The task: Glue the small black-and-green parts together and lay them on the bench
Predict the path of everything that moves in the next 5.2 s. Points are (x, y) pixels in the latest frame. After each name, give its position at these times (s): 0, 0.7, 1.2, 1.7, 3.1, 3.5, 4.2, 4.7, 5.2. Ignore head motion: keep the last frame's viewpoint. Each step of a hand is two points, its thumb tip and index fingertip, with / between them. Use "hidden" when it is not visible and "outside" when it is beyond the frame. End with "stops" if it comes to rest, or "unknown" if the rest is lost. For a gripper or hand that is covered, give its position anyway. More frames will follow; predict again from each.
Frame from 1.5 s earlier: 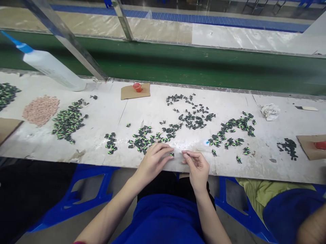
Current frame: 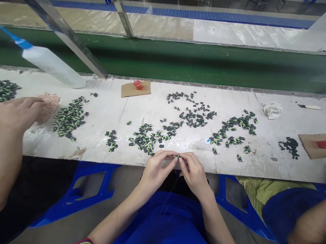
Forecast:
small clear glue bottle with blue tip: (203, 143) (203, 143) (203, 143) (203, 143) (198, 156) (193, 155) stops
black-and-green plastic part: (177, 156) (179, 163) (189, 159) hidden hidden hidden hidden hidden hidden
black-and-green plastic part: (161, 146) (161, 146) (161, 146) (162, 146) (172, 155) stops
left hand: (175, 159)/(178, 155) (171, 161)/(180, 164) (175, 159)/(179, 152) (163, 140)/(160, 139) (172, 154)/(173, 155) (170, 155)/(171, 152) stops
right hand: (181, 159)/(176, 158) (180, 166)/(177, 168) (193, 163)/(188, 161) (208, 150)/(217, 141) (197, 154)/(196, 154) (190, 153)/(191, 155) (189, 151)/(193, 161) (189, 152)/(192, 160) (192, 151)/(194, 159)

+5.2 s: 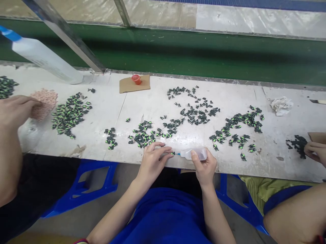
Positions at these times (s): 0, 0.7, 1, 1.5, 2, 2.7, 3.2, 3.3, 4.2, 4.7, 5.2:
small clear glue bottle with blue tip: (195, 155) (208, 139) (207, 140) (207, 140) (207, 140) (207, 140) (207, 140) (207, 140) (202, 148) (198, 154) (195, 153)
black-and-green plastic part: (173, 154) (172, 153) (172, 153) (172, 153) (176, 155) (178, 158) (183, 157) (188, 157) (233, 155) stops
black-and-green plastic part: hidden hidden hidden hidden (163, 145) (163, 145) (163, 145) (163, 145) (173, 149) stops
tiny black plastic piece: hidden hidden (176, 134) (185, 148) (178, 154) (179, 158) (184, 158) (189, 158) hidden hidden hidden
left hand: (170, 153)/(171, 150) (168, 130)/(170, 132) (174, 136)/(177, 137) (171, 153)/(174, 149) (172, 154)/(176, 154) (176, 160)/(178, 155) (181, 160)/(181, 155) (185, 160)/(185, 153) (170, 148)/(174, 149) stops
right hand: (193, 151)/(196, 158) (201, 142)/(216, 135) (193, 156)/(207, 150) (187, 152)/(185, 147) (179, 157)/(175, 155) (182, 163)/(185, 154) (186, 162)/(189, 158) (192, 161)/(190, 158) (197, 151)/(202, 143) (194, 150)/(193, 153) (191, 149)/(192, 159)

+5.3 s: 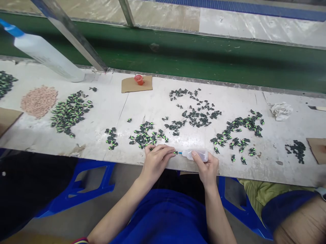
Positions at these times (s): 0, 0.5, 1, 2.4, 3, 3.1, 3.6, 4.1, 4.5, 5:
small clear glue bottle with blue tip: (196, 156) (196, 156) (196, 156) (199, 143) stops
black-and-green plastic part: (176, 153) (176, 153) (176, 153) hidden (176, 154) (177, 154) (180, 158) (183, 165) (187, 166) (214, 155)
tiny black plastic piece: hidden hidden hidden (185, 153) (181, 155) (180, 154) (181, 158) (184, 164) (188, 165) hidden
left hand: (173, 151)/(174, 152) (173, 152)/(174, 152) (173, 152)/(174, 152) (185, 153)/(186, 157) (172, 152)/(176, 153) (173, 153)/(177, 155) (177, 159)/(180, 158) (182, 165)/(182, 166) (185, 166)/(186, 167) (174, 155)/(175, 150)
right hand: (193, 152)/(193, 161) (193, 152)/(194, 162) (193, 152)/(195, 163) (189, 155)/(183, 153) (184, 156)/(182, 156) (182, 156)/(180, 157) (182, 161)/(181, 161) (184, 167)/(187, 165) (187, 166)/(190, 166) (217, 160)/(217, 155)

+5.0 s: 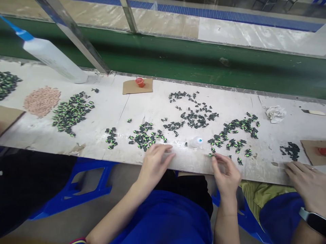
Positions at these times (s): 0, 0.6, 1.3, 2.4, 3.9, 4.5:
small clear glue bottle with blue tip: (196, 143) (199, 147) (190, 150) (189, 151) (200, 142) (200, 142)
tiny black plastic piece: (186, 144) (186, 144) (186, 144) (186, 144) (187, 143) (180, 151)
left hand: (173, 154)/(174, 150) (168, 150)/(170, 150) (166, 151)/(168, 150) (167, 151)/(168, 150) (186, 143)/(187, 144) (169, 151)/(172, 149)
right hand: (214, 160)/(214, 155) (191, 150)/(198, 145) (188, 148)/(188, 152) (187, 148)/(189, 156) (198, 148)/(214, 145) (182, 152)/(179, 151)

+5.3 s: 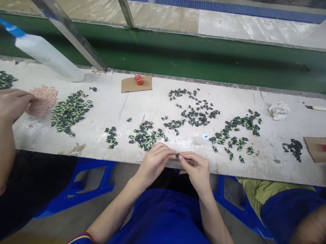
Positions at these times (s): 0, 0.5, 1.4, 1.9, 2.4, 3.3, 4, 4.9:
small clear glue bottle with blue tip: (201, 140) (201, 140) (201, 140) (198, 142) (194, 152) (191, 150) (192, 151) (198, 137)
black-and-green plastic part: (177, 156) (180, 157) (205, 155) hidden hidden hidden hidden hidden
black-and-green plastic part: hidden hidden hidden (167, 144) (171, 151) stops
left hand: (173, 154)/(178, 155) (177, 159)/(181, 157) (182, 157)/(184, 148) (164, 143)/(169, 145) (168, 150)/(170, 148) (168, 148)/(170, 149) (168, 149)/(170, 150) (176, 132)/(178, 133)
right hand: (179, 157)/(176, 156) (184, 161)/(180, 162) (208, 157)/(208, 158) (195, 145)/(201, 139) (192, 150)/(191, 152) (189, 146)/(192, 157) (191, 146)/(193, 158) (193, 147)/(208, 141)

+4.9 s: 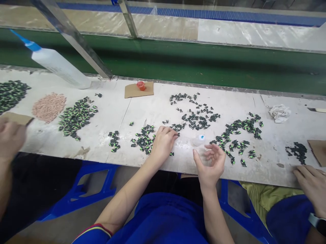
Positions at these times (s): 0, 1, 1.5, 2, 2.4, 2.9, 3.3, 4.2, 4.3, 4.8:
small clear glue bottle with blue tip: (199, 140) (199, 140) (199, 140) (199, 140) (199, 140) (199, 140) (199, 140) (202, 152) (202, 152) (197, 150)
black-and-green plastic part: (172, 154) (174, 156) (176, 158) (180, 165) (187, 168) (187, 169) (203, 157) hidden hidden hidden
tiny black plastic piece: (178, 134) (176, 155) (177, 158) (181, 165) hidden hidden hidden hidden hidden hidden
left hand: (177, 136)/(178, 137) (170, 155)/(174, 156) (174, 159)/(177, 158) (180, 166)/(182, 165) (181, 166)/(185, 167) (180, 165)/(188, 169) (176, 155)/(181, 152) (173, 153)/(175, 153) stops
right hand: (193, 151)/(208, 144) (176, 157)/(173, 157) (178, 162)/(180, 151) (181, 166)/(186, 161) (185, 167)/(189, 158) (188, 168)/(191, 159) (206, 159)/(208, 158) (200, 154)/(199, 149) (202, 152)/(199, 150) (196, 148)/(195, 152)

